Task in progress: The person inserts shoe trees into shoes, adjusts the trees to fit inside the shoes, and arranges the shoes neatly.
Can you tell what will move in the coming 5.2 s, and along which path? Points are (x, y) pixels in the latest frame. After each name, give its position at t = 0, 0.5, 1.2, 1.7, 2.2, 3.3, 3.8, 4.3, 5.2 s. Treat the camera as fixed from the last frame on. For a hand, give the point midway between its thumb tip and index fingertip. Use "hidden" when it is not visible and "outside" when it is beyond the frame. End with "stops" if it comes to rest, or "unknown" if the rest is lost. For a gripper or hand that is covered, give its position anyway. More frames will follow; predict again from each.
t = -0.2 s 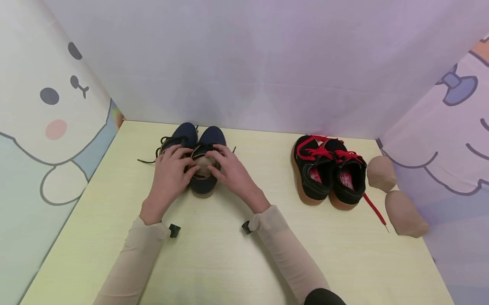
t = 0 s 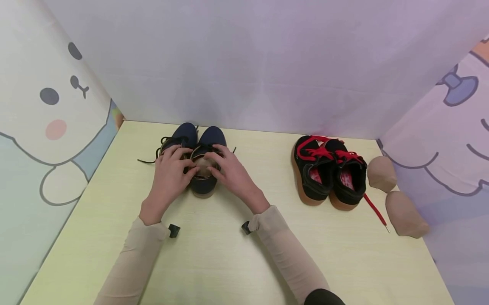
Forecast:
left hand: (194, 169) (195, 168) (200, 156) (201, 157) (202, 155) (198, 157) (199, 158) (197, 154) (202, 157)
right hand: (205, 164) (205, 165) (210, 156) (211, 157) (211, 155) (209, 152) (210, 152) (211, 153) (222, 157)

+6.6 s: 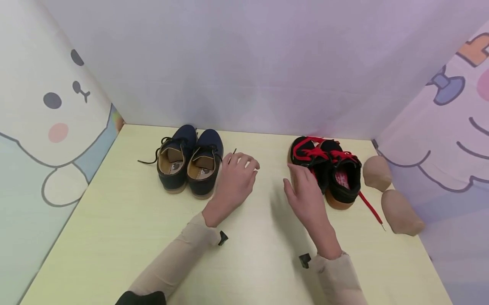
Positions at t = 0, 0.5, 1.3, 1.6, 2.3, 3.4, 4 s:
left hand: (256, 170) (277, 173) (303, 170) (314, 166) (321, 164) stops
right hand: (287, 173) (313, 181) (358, 198) (376, 205) (408, 216) (410, 223) (419, 225)

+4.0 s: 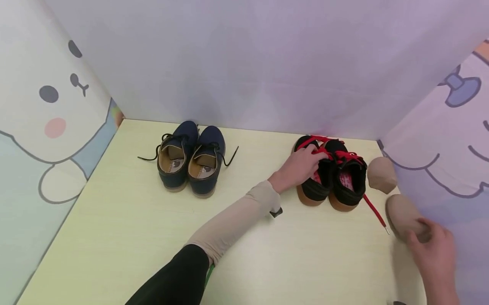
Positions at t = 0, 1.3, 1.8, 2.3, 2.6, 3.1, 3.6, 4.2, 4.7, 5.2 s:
beige cardboard shoe tree: (405, 217) (408, 210) (395, 201) (366, 189) (351, 184) (335, 177) (328, 174) (326, 173) stops
right hand: (425, 230) (436, 214) (423, 202) (392, 188) (373, 182) (352, 174) (341, 169) (336, 169) (331, 167) (329, 165)

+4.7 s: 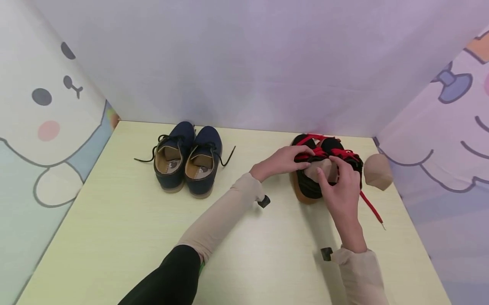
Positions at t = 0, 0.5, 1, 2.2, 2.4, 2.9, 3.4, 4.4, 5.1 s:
left hand: (315, 161) (316, 166) (317, 168) (317, 167) (317, 167) (317, 167) (317, 168) (327, 169) (321, 173)
right hand: (328, 165) (325, 163) (323, 162) (331, 168) (330, 169) (329, 169) (330, 171) (330, 174) (331, 182)

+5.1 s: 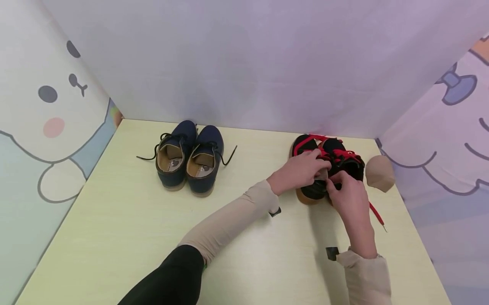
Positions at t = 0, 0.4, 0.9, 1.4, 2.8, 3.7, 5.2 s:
left hand: (322, 174) (323, 175) (328, 176) (327, 176) (328, 165) (319, 164) (323, 161)
right hand: (333, 183) (332, 184) (332, 184) (332, 185) (333, 181) (329, 166) (326, 163)

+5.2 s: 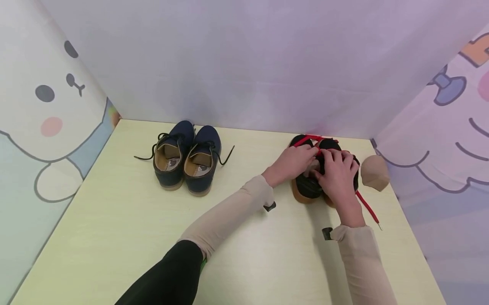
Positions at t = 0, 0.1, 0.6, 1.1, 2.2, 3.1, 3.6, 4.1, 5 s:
left hand: (319, 160) (319, 159) (317, 159) (312, 160) (315, 160) (313, 159) (315, 157) (327, 162) (348, 163)
right hand: (322, 162) (321, 162) (319, 161) (320, 161) (323, 162) (323, 160) (330, 157) (352, 155) (374, 167)

